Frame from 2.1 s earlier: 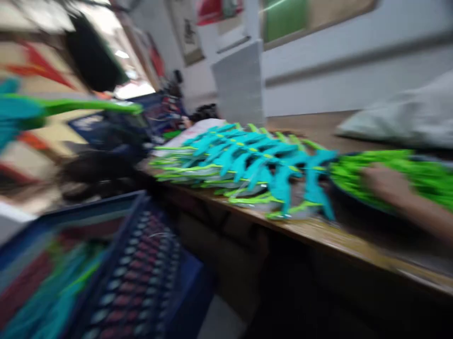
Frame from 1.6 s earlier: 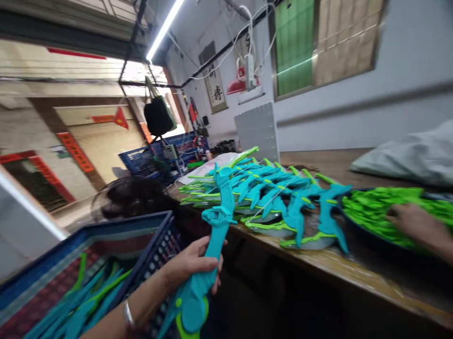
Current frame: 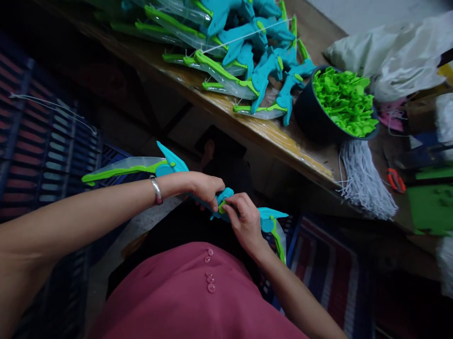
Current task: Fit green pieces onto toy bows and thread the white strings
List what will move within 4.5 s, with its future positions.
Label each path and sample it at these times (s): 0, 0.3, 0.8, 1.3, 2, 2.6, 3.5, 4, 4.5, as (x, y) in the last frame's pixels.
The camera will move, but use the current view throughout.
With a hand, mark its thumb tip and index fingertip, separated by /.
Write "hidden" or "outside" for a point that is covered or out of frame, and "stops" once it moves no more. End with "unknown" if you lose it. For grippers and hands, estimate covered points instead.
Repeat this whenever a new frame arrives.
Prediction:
teal and green toy bow: (222, 202) (226, 199) (229, 199) (232, 201) (226, 200) (228, 203) (201, 212) (202, 210) (204, 207)
small green plastic piece: (222, 208) (228, 203) (228, 203) (228, 199) (225, 203) (225, 204) (201, 216) hidden hidden
left hand: (216, 211)/(216, 204) (223, 216)/(218, 201) (227, 214)/(219, 201) (228, 211)/(220, 202) (220, 212)/(219, 193) (227, 210)/(219, 197) (199, 219)/(200, 197) unknown
right hand: (226, 205)/(225, 203) (229, 204)/(233, 198) (227, 201)/(230, 187) (230, 201)/(231, 190) (227, 198)/(227, 185) (228, 200)/(227, 189) (331, 155)/(324, 156) (326, 118)/(326, 115) (348, 102)/(352, 95)

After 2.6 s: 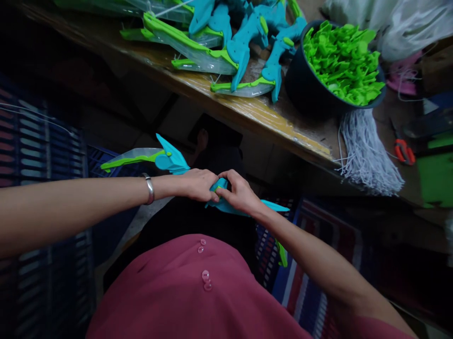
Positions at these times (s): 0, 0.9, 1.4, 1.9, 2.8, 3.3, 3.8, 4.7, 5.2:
teal and green toy bow: (219, 194) (194, 205) (194, 203) (194, 200) (209, 167) (208, 166) (207, 170) (206, 176) (208, 173)
small green plastic piece: (216, 195) (193, 209) hidden hidden hidden hidden hidden hidden hidden
small green plastic piece: hidden hidden hidden (353, 61) (217, 174) (212, 171) (213, 179) (211, 183) (214, 178)
left hand: (218, 201)/(211, 189) (190, 213)/(193, 190) unknown
right hand: (218, 191)/(217, 179) (327, 131)/(320, 133) (322, 88)/(322, 84) (345, 64)/(351, 53) (223, 182)/(224, 175) (217, 184)/(216, 179) (206, 185)/(213, 165) (205, 191)/(212, 173) (217, 187)/(219, 176)

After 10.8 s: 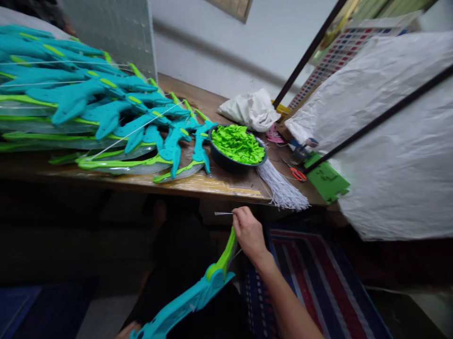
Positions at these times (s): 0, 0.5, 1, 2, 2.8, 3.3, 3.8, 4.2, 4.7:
teal and green toy bow: (149, 331) (174, 291) (171, 298) hidden outside outside outside outside outside
white string: (230, 215) (211, 225) (181, 241) hidden outside (128, 312) (144, 296) (155, 289) (151, 301)

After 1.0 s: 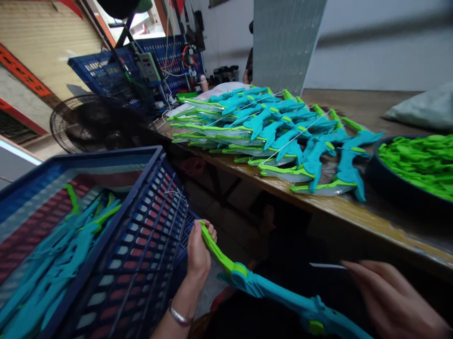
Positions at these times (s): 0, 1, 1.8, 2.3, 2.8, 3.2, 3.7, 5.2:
teal and green toy bow: (315, 315) (224, 298) (305, 338) outside outside outside (293, 338) (230, 287)
white string: (336, 267) (211, 281) (321, 320) (352, 306) (347, 301) (362, 305) (354, 311) hidden
left hand: (199, 219)/(207, 225) (187, 271)/(207, 276) (200, 243)/(225, 257) (221, 255)/(225, 245) (224, 250)/(226, 253) (221, 253)/(232, 257) (228, 255)/(236, 260) (241, 267)/(242, 268)
right hand: (339, 271)/(325, 253) (231, 277)/(221, 278) (221, 268)/(216, 250) (248, 247)/(242, 252) (228, 264)/(228, 266) (226, 264)/(239, 269) (237, 260)/(238, 263) (254, 272)/(245, 262)

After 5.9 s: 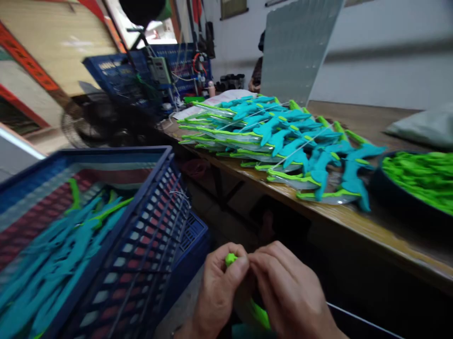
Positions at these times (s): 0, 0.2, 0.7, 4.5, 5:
teal and green toy bow: (258, 318) outside outside hidden hidden
white string: (343, 312) (384, 323) (389, 326) hidden hidden
right hand: (259, 269)/(252, 272) (258, 268)/(256, 273) (258, 266)/(252, 260) (414, 190)/(420, 190) (433, 180)/(427, 178)

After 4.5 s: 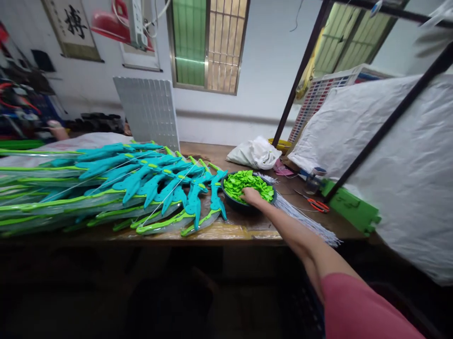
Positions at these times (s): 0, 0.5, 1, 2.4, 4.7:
teal and green toy bow: hidden (132, 303) outside outside (110, 338)
right hand: (241, 196)/(243, 194) (240, 191)/(239, 190) outside outside (205, 240)/(206, 224)

